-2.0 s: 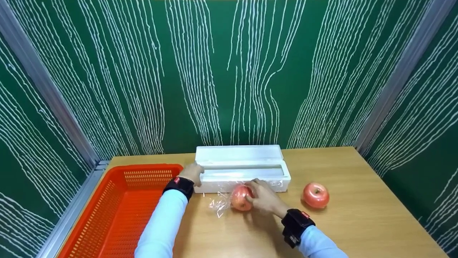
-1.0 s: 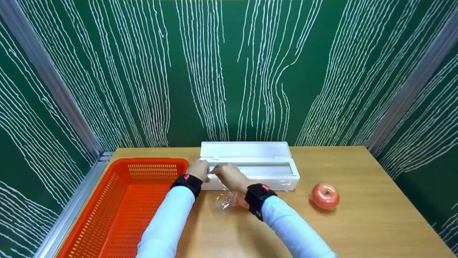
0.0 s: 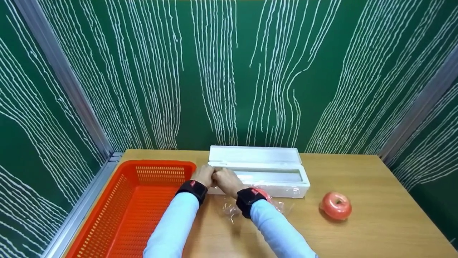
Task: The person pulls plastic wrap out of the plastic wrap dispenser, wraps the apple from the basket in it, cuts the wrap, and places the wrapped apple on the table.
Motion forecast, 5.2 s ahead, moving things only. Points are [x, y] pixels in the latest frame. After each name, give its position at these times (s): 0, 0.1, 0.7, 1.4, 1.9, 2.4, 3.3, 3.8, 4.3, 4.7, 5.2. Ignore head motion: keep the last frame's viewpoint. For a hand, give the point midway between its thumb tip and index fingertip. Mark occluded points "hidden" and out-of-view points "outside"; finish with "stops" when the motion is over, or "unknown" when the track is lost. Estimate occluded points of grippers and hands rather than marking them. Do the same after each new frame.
left hand: [223, 177] [223, 177] [223, 182] [227, 173] [234, 171] stops
right hand: [223, 180] [222, 181] [237, 180] [240, 175] [242, 178] [252, 179] [261, 179] [263, 180] [265, 179] stops

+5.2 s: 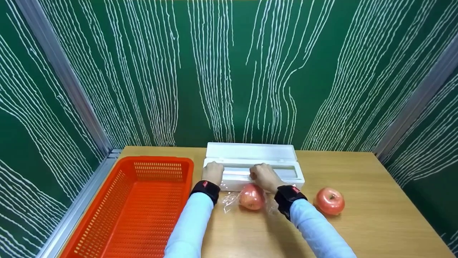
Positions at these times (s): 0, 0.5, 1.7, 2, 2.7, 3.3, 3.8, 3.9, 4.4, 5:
right hand: [264, 177] [265, 178] [284, 178] [285, 177] [290, 177] [291, 177] [294, 177] [295, 177] [310, 179] [314, 181]

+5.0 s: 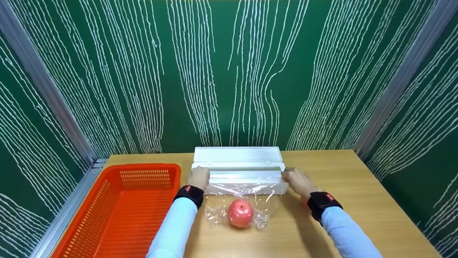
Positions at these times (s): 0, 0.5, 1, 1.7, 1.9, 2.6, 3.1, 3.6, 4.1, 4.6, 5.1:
red apple: [240, 213] [240, 213] [246, 216] [247, 224] [246, 226] [247, 234] [248, 234] [243, 223] [243, 222] [256, 233] [264, 232]
sheet of clear plastic wrap: [241, 204] [241, 204] [241, 204] [243, 206] [243, 209] [246, 224] [245, 226] [244, 215] [249, 213] [260, 215] [257, 214]
left hand: [215, 175] [216, 175] [251, 210] [253, 215] [254, 217] [258, 225] [254, 223] [253, 214] [253, 212] [263, 216] [242, 207]
right hand: [298, 179] [294, 180] [265, 203] [256, 215] [256, 217] [258, 220] [257, 215] [253, 205] [262, 214] [268, 210] [277, 208]

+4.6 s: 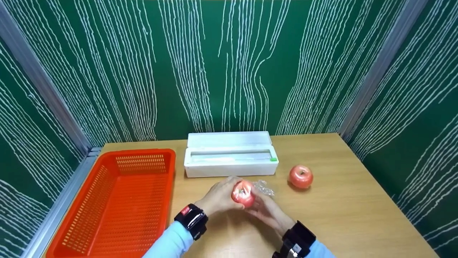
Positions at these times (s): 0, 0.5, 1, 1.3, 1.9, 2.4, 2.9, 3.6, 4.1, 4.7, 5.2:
red apple: [243, 194] [250, 191] [253, 189] [254, 189] [253, 190] [249, 195] [246, 198] [248, 196] [245, 201] [245, 201] [237, 207]
sheet of clear plastic wrap: [250, 191] [247, 190] [251, 187] [249, 188] [248, 189] [251, 193] [252, 195] [256, 194] [255, 199] [255, 199] [250, 205]
left hand: [253, 192] [233, 185] [219, 180] [217, 184] [230, 179] [234, 180] [246, 184] [240, 185] [244, 185] [246, 190] [240, 200]
right hand: [258, 188] [266, 186] [270, 184] [271, 185] [271, 186] [266, 191] [262, 194] [265, 192] [258, 197] [258, 197] [275, 190]

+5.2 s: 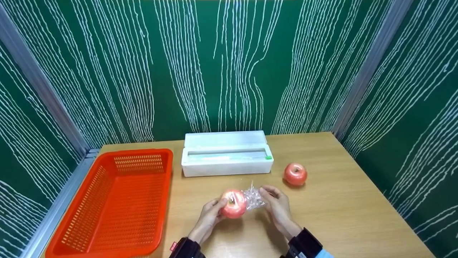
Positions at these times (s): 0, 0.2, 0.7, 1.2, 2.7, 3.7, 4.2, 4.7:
sheet of clear plastic wrap: [246, 201] [245, 202] [245, 203] [243, 205] [241, 206] [241, 196] [241, 199] [236, 204]
left hand: [236, 196] [235, 198] [232, 199] [238, 199] [243, 199] [241, 191] [237, 187] [245, 189]
right hand: [271, 186] [270, 188] [273, 186] [265, 187] [250, 185] [253, 193] [255, 195] [252, 197]

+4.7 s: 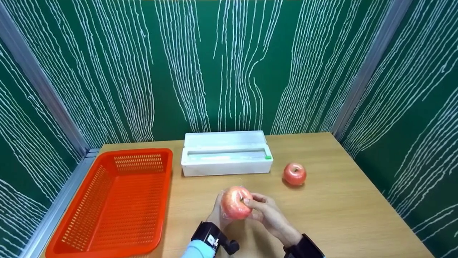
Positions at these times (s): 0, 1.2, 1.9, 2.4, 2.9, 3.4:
red apple: [237, 203] [239, 197] [240, 202] [239, 204] [263, 196] [303, 195]
sheet of clear plastic wrap: [235, 204] [239, 197] [240, 202] [239, 204] [263, 196] [303, 195]
left hand: [244, 189] [244, 184] [245, 190] [244, 190] [243, 193] [226, 201]
right hand: [252, 196] [252, 190] [249, 199] [249, 202] [271, 195] [312, 191]

